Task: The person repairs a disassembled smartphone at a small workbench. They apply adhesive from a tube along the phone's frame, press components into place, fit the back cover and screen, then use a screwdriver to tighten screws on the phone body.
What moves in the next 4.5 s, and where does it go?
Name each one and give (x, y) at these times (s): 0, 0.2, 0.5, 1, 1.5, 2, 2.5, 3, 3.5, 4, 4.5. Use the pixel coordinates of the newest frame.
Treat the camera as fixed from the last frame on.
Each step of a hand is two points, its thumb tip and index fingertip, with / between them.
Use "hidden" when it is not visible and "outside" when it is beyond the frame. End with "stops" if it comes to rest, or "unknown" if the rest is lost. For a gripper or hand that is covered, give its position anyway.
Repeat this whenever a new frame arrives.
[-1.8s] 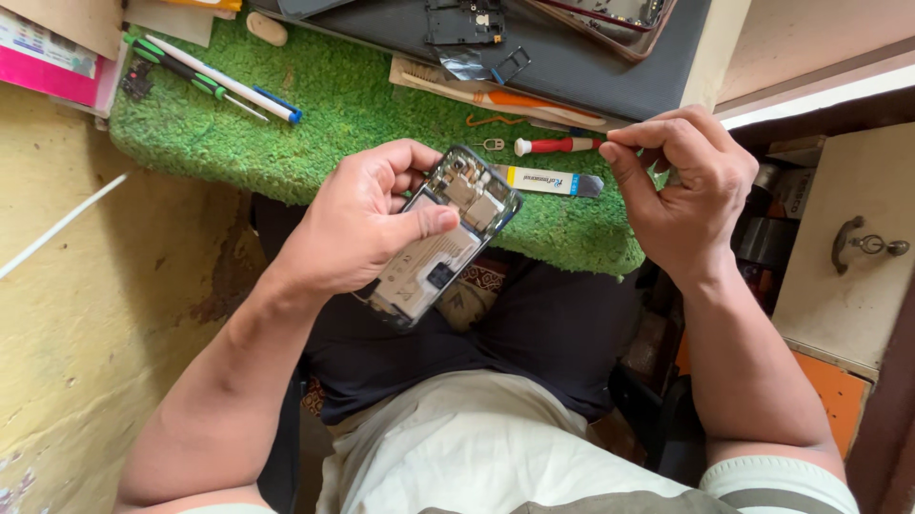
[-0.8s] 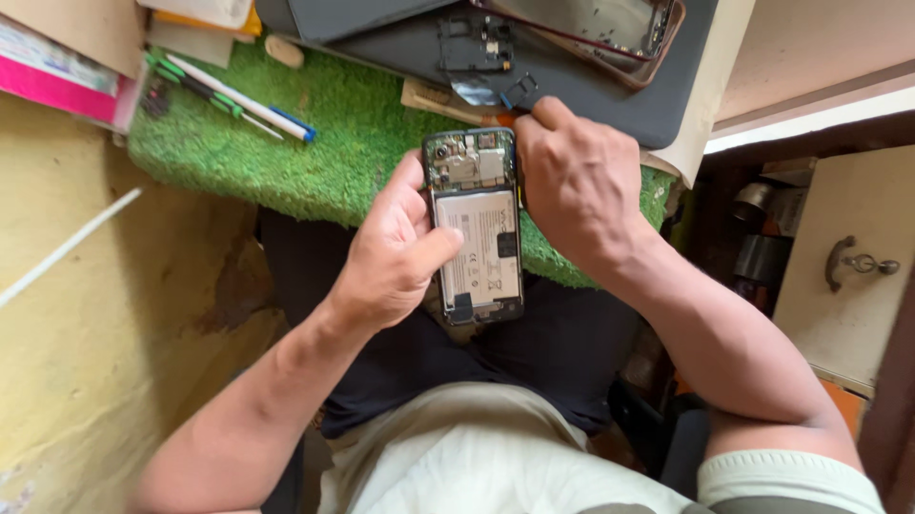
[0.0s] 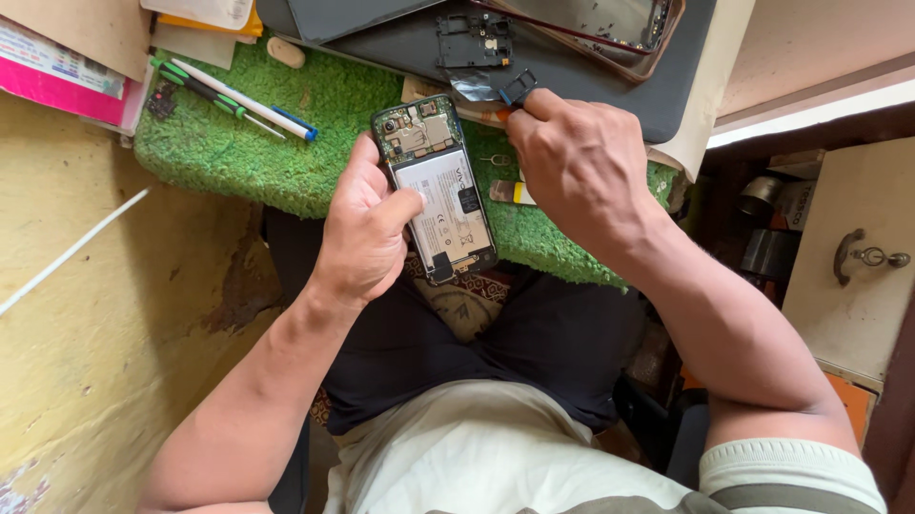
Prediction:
opened smartphone body: (435, 188) (436, 192) (495, 229) (509, 242) (511, 242) (514, 246) (531, 263) (537, 270) stops
orange flex cable: hidden hidden (514, 208) (496, 248) (498, 252) (501, 244) (517, 257) (524, 264) stops
left hand: (425, 192)/(422, 125) (426, 197)/(425, 127) (474, 222)/(492, 165) (485, 235)/(510, 173) (501, 238)/(514, 174) (504, 236)/(518, 179) (521, 266)/(536, 188) (527, 275)/(544, 204) stops
right hand: (519, 131)/(531, 138) (529, 126)/(544, 132) (529, 201)/(531, 189) (527, 253)/(502, 227) (528, 253)/(504, 228) (542, 232)/(525, 212) (544, 232)/(573, 163) (539, 240)/(550, 176) (541, 238)/(550, 177) (540, 238)/(552, 181) (535, 236)/(551, 187)

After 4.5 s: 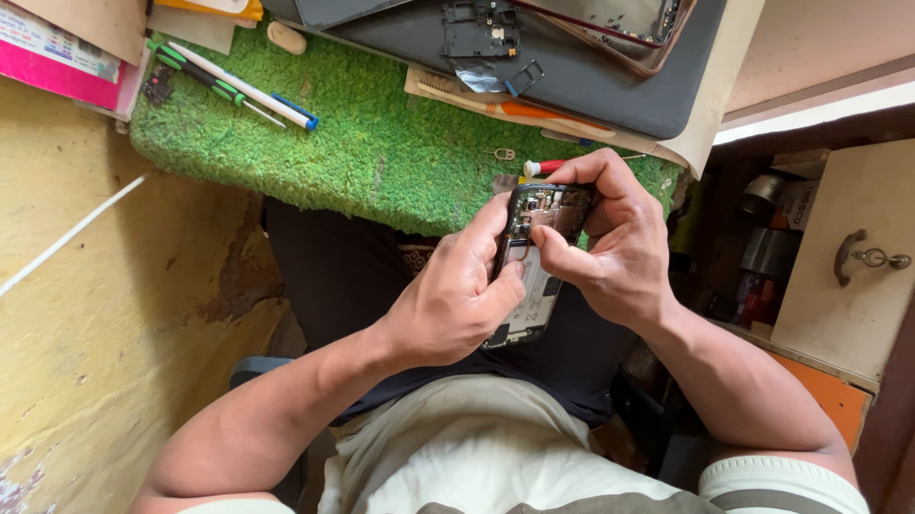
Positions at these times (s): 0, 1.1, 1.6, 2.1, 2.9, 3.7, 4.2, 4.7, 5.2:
opened smartphone body: (538, 266) (539, 266) (534, 271) (532, 262) (497, 216) (463, 193) (472, 199) stops
orange flex cable: (526, 256) (527, 254) (525, 257) (524, 246) (478, 200) (436, 191) (444, 198) (442, 202) (452, 193)
left hand: (527, 268)/(547, 205) (529, 263)/(551, 199) (525, 265)/(547, 217) (524, 252)/(553, 193) (486, 204)/(500, 164) (447, 177)/(461, 135) (453, 184)/(471, 137) (444, 163)/(485, 139) (404, 131)/(498, 137)
right hand: (537, 231)/(555, 181) (540, 229)/(550, 182) (539, 234)/(549, 187) (550, 226)/(566, 161) (622, 155)/(635, 151) (641, 132)/(655, 137) (649, 128)/(665, 136) (644, 129)/(660, 136) (640, 126)/(653, 133)

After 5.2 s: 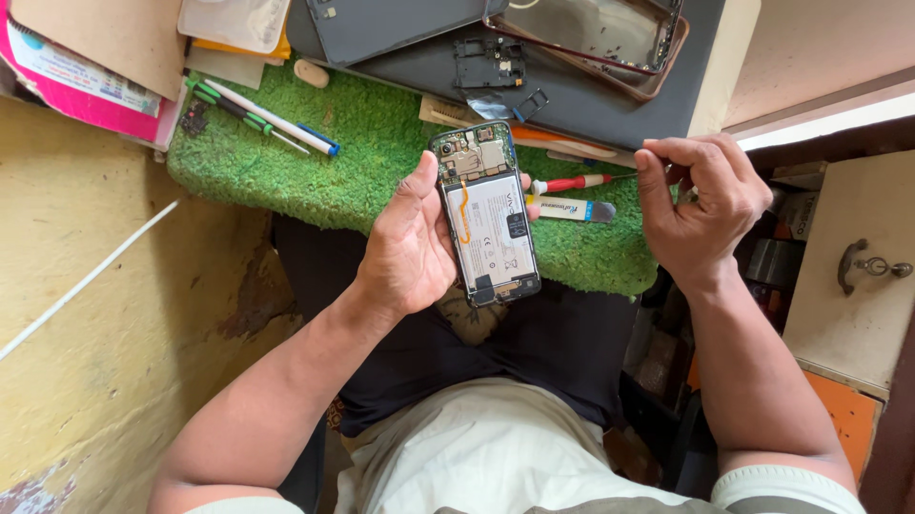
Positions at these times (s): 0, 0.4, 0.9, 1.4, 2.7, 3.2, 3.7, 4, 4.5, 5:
opened smartphone body: (485, 214) (477, 217) (474, 221) (457, 211) (492, 236) (522, 256) (543, 255) (545, 265) (549, 269) (544, 276)
orange flex cable: (463, 211) (455, 214) (449, 218) (433, 211) (472, 236) (505, 256) (525, 255) (526, 268) (528, 274) hidden
black motherboard cover: (489, 70) (489, 70) (489, 70) (489, 70) (523, 120) (534, 194) (585, 202) (553, 222) (552, 228) (551, 236)
left hand: (418, 155)/(506, 158) (404, 159)/(493, 155) (391, 164)/(484, 153) (366, 159)/(463, 141) (425, 180)/(510, 177) (474, 204)/(540, 196) (497, 200)/(564, 199) (504, 212)/(560, 199) (528, 234)/(558, 199) (547, 247)/(559, 214)
right hand: (641, 144)/(654, 151) (630, 142)/(641, 146) (656, 82)/outside (646, 75)/outside (563, 120)/(583, 86) (562, 199)/(575, 178) (611, 205)/(629, 181) (578, 219)/(583, 186) (582, 225)/(591, 196) (577, 230)/(573, 196)

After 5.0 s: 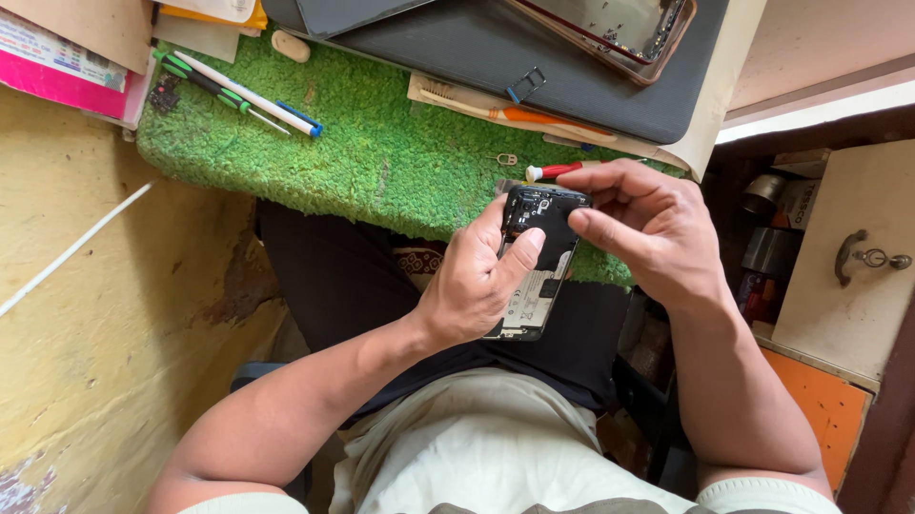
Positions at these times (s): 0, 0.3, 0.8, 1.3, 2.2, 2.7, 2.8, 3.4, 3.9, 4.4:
opened smartphone body: (538, 264) (541, 267) (541, 267) (544, 274) (544, 288) (547, 286) (544, 277) stops
black motherboard cover: (545, 224) (548, 233) (548, 232) (554, 237) (560, 246) (561, 244) (555, 234) (546, 233) stops
left hand: (540, 235)/(554, 201) (543, 247)/(547, 212) (545, 248)/(545, 213) (540, 241)/(546, 228) (523, 234)/(527, 265) (531, 245)/(534, 257) (526, 238)/(541, 244) (539, 249)/(554, 227) (548, 259)/(545, 233) (550, 255)/(546, 226)
right hand: (573, 217)/(569, 181) (577, 219)/(567, 198) (571, 218)/(558, 204) (571, 220)/(562, 210) (577, 223)/(568, 217) (580, 218)/(569, 211) (582, 216)/(567, 204) (575, 231)/(568, 217) (579, 225)/(563, 213) (581, 222)/(563, 209)

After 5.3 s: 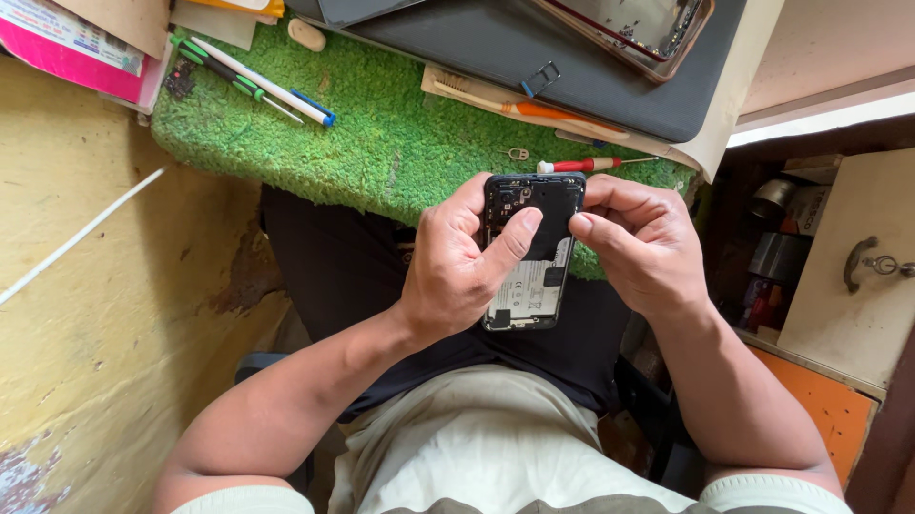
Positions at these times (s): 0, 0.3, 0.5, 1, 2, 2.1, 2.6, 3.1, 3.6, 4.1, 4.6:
opened smartphone body: (530, 251) (528, 264) (528, 268) (527, 267) (541, 261) (546, 263) (550, 275) (553, 279) (542, 266) stops
orange flex cable: hidden (505, 292) (504, 293) (504, 294) (516, 271) (524, 279) (530, 288) (533, 293) (518, 265) (513, 284) (514, 291)
black motherboard cover: (533, 213) (525, 220) (522, 221) (521, 222) (539, 221) (541, 224) (549, 238) (555, 245) (546, 226) (544, 242) (546, 250)
left hand: (535, 218)/(532, 215) (541, 220)/(530, 216) (544, 222)/(532, 213) (542, 224)/(533, 209) (498, 206)/(522, 216) (500, 213)/(520, 235) (518, 232)/(515, 263) (523, 242)/(504, 261) (558, 264)/(542, 210) (564, 302)/(545, 198) (571, 316)/(553, 202)
right hand: (581, 220)/(563, 197) (568, 225)/(559, 208) (571, 224)/(561, 208) (568, 224)/(558, 208) (577, 220)/(571, 209) (581, 223)/(573, 210) (580, 227)/(555, 199) (568, 215)/(558, 211) (573, 210)/(567, 175) (562, 241)/(589, 206) (567, 253)/(596, 221)

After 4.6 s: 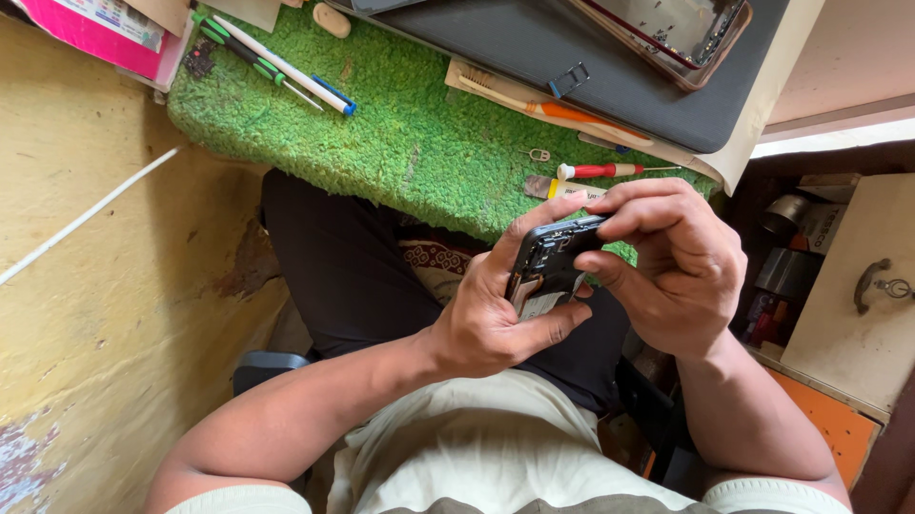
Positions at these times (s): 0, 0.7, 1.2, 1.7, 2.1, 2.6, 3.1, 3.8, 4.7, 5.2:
opened smartphone body: (550, 271) (554, 279) (554, 274) (519, 245) (497, 207) (495, 200) (489, 186) (486, 184) (538, 189) (541, 190)
orange flex cable: (525, 293) (528, 293) (530, 293) (493, 263) (476, 200) (474, 193) (469, 182) (469, 182) hidden hidden
black motherboard cover: (559, 253) (562, 264) (561, 256) (524, 187) (500, 148) (497, 140) (491, 127) (488, 123) (530, 116) (535, 117)
red phone frame: (662, 21) (662, 21) (662, 21) (662, 21) (645, 3) outside outside (738, 99) (519, 195) (522, 196)
left hand: (580, 321)/(570, 205) (580, 323)/(574, 205) (581, 322)/(571, 191) (504, 220)/(537, 166) (441, 153)/(527, 145) (445, 147)/(526, 138) (437, 138)/(515, 126) (436, 138)/(512, 118) (491, 158)/(504, 84) (502, 163)/(510, 88)
right hand: (580, 257)/(612, 227) (602, 238)/(594, 225) (587, 227)/(583, 222) (658, 122)/(706, 68) (671, 70)/outside (724, 49)/outside (865, 80)/outside (858, 77)/outside (505, 132)/(538, 60) (506, 128)/(527, 70)

